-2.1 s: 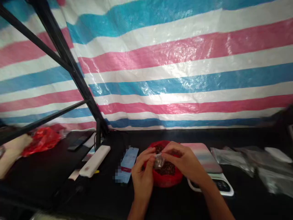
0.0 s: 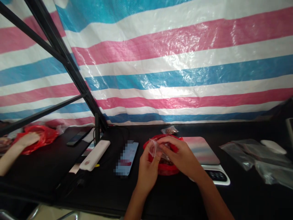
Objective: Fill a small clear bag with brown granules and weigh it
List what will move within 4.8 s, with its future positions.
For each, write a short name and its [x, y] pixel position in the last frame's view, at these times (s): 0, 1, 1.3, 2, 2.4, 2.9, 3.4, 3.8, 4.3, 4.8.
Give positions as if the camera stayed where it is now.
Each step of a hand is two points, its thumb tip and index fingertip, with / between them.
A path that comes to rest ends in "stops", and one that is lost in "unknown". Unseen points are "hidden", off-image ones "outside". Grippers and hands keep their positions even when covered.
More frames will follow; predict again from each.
small clear zip bag: [157, 150] [151, 156] [149, 157] [148, 153] [151, 155] [150, 155] [151, 154] [144, 154] [152, 162] [151, 163]
small clear scoop cup: hidden [166, 151] [163, 151] [161, 146] [156, 152] [153, 152] [154, 152] [166, 151] [169, 155] [165, 155]
left hand: [160, 150]/[157, 141] [157, 160]/[153, 157] [155, 158]/[152, 156] [150, 154]/[149, 146] [152, 157]/[153, 147] [155, 157]/[154, 149] [155, 157]/[154, 149] [148, 150]/[146, 150] [158, 157]/[154, 160] [156, 159]/[153, 160]
right hand: [161, 145]/[156, 144] [168, 153]/[162, 148] [165, 154]/[158, 148] [163, 148]/[157, 141] [158, 155]/[149, 147] [157, 153]/[147, 145] [158, 155]/[145, 151] [170, 152]/[160, 146] [176, 159]/[164, 148] [168, 156]/[161, 150]

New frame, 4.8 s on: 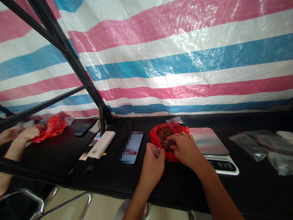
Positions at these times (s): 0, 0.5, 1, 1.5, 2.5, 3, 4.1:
small clear zip bag: [156, 152] [153, 149] [152, 148] [153, 148] [154, 147] [151, 147] [154, 146]
small clear scoop cup: [170, 144] [169, 145] [168, 144] [166, 142] [160, 143] [156, 141] [172, 136]
right hand: [173, 146]/[166, 140] [175, 149]/[164, 143] [172, 147]/[162, 141] [170, 148]/[160, 141] [165, 146]/[152, 139] [163, 141]/[148, 137] [176, 140]/[169, 132]

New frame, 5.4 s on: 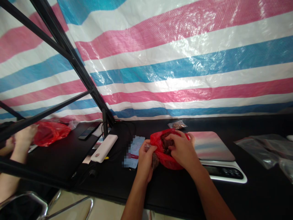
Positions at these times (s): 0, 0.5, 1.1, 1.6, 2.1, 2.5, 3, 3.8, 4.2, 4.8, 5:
small clear zip bag: [152, 156] [149, 147] [150, 150] [153, 152] [149, 152] [148, 150] [148, 149] [145, 149] [146, 151] stops
small clear scoop cup: [168, 144] [166, 139] [162, 145] [157, 149] [149, 150] [149, 148] [168, 141] [164, 139] [154, 147] stops
left hand: [158, 146]/[154, 144] [155, 145]/[150, 136] [159, 150]/[150, 136] [158, 153]/[156, 145] [154, 151]/[149, 141] [154, 148]/[153, 143] [155, 146]/[145, 137] [153, 147]/[146, 139] [153, 149]/[148, 142] [155, 148]/[150, 141] [155, 147]/[150, 141]
right hand: [173, 148]/[164, 141] [170, 143]/[166, 137] [164, 148]/[154, 142] [161, 149]/[153, 142] [156, 149]/[146, 149] [156, 145]/[145, 144] [174, 144]/[164, 136] [169, 141]/[162, 134] [158, 149]/[146, 143] stops

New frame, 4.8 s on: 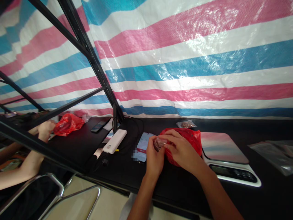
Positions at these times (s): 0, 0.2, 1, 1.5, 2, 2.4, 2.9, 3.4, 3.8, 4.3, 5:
small clear zip bag: [157, 145] [157, 145] [151, 143] [162, 145] [161, 143] [160, 145] [160, 147] [215, 126] [213, 143] [217, 140] [217, 140]
small clear scoop cup: [161, 142] [161, 142] hidden hidden hidden hidden hidden [178, 140] stops
left hand: [164, 144]/[159, 137] [165, 143]/[160, 137] [156, 137]/[153, 130] [161, 142]/[158, 128] [157, 136]/[158, 138] [155, 137]/[156, 140] [156, 139]/[159, 141] [144, 137]/[147, 138] [174, 154]/[177, 145] [168, 148]/[171, 143] [173, 145]/[174, 146]
right hand: [167, 143]/[156, 138] [168, 142]/[156, 138] [171, 137]/[168, 133] [161, 140]/[157, 137] [163, 133]/[163, 130] [161, 135]/[160, 131] [159, 138]/[159, 129] [217, 122]/[221, 119] [208, 132]/[206, 133] [237, 125]/[230, 125] [220, 133]/[216, 129]

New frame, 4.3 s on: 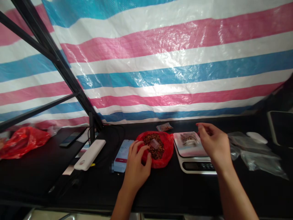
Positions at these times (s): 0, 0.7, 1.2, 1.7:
right hand: [198, 125]/[195, 125] [189, 133]/[187, 130] [191, 129]/[190, 127] [191, 128]/[190, 127]

